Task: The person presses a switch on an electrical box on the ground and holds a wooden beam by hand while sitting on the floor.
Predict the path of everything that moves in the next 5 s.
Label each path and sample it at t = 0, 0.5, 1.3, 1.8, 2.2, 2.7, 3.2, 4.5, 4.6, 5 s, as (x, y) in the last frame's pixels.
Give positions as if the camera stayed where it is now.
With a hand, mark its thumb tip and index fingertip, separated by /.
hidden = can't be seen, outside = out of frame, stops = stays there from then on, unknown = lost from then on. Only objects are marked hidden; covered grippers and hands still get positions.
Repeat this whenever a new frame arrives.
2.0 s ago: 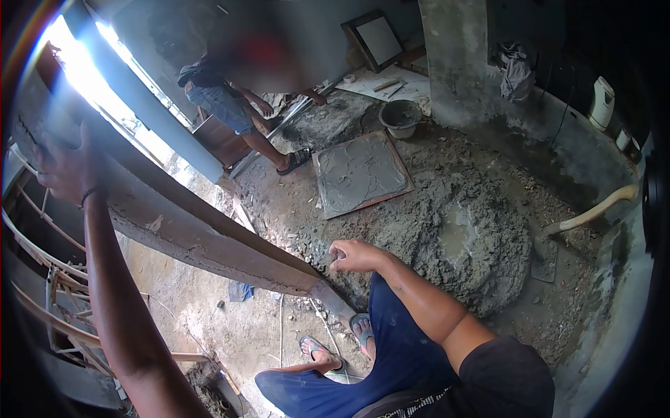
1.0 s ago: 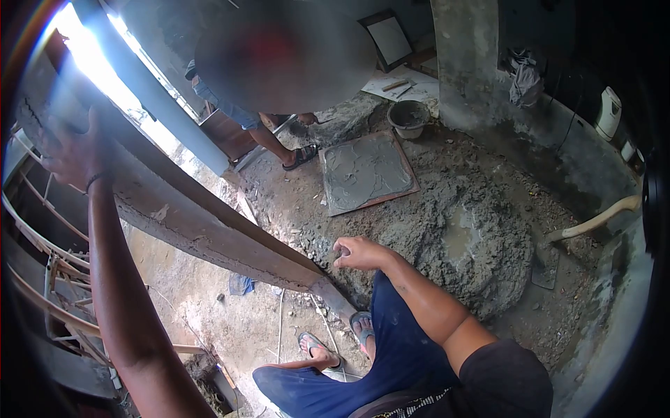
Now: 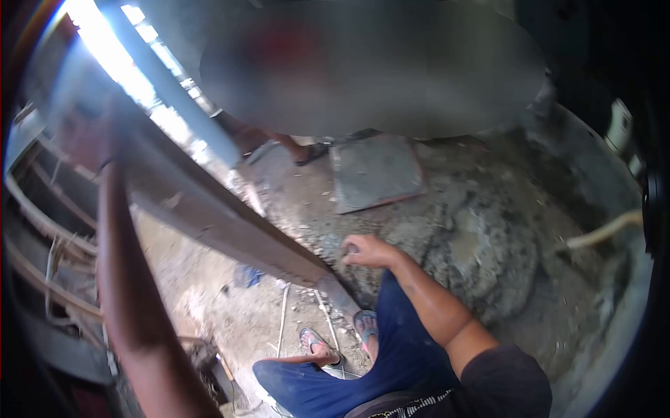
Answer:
left hand: (112, 90)/(67, 99) (79, 178)/(48, 137) unknown
right hand: (346, 262)/(346, 246) (342, 266)/(342, 255) (338, 267)/(336, 257) (337, 268)/(337, 257) (335, 270)/(335, 259) (331, 269)/(333, 257) (328, 273)/(330, 260) (330, 270)/(331, 258) stops

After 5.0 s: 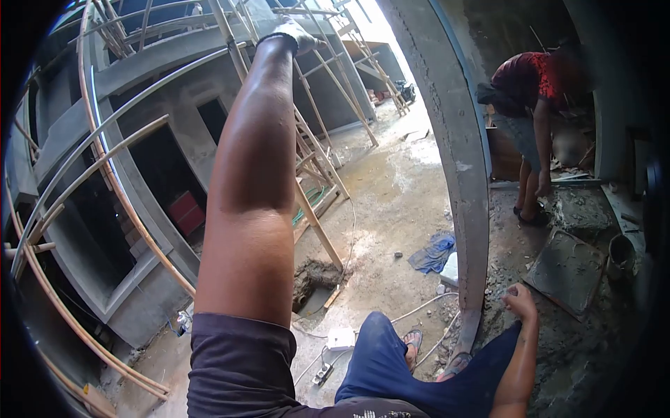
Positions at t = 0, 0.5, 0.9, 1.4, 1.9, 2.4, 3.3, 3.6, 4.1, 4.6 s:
left hand: (328, 49)/(290, 25) (331, 34)/(281, 21) outside/(230, 19) outside/(288, 13) outside/(312, 8) (437, 79)/(415, 31) (458, 69)/(428, 46) (456, 61)/(420, 34) (460, 61)/(430, 35) (457, 62)/(427, 36)

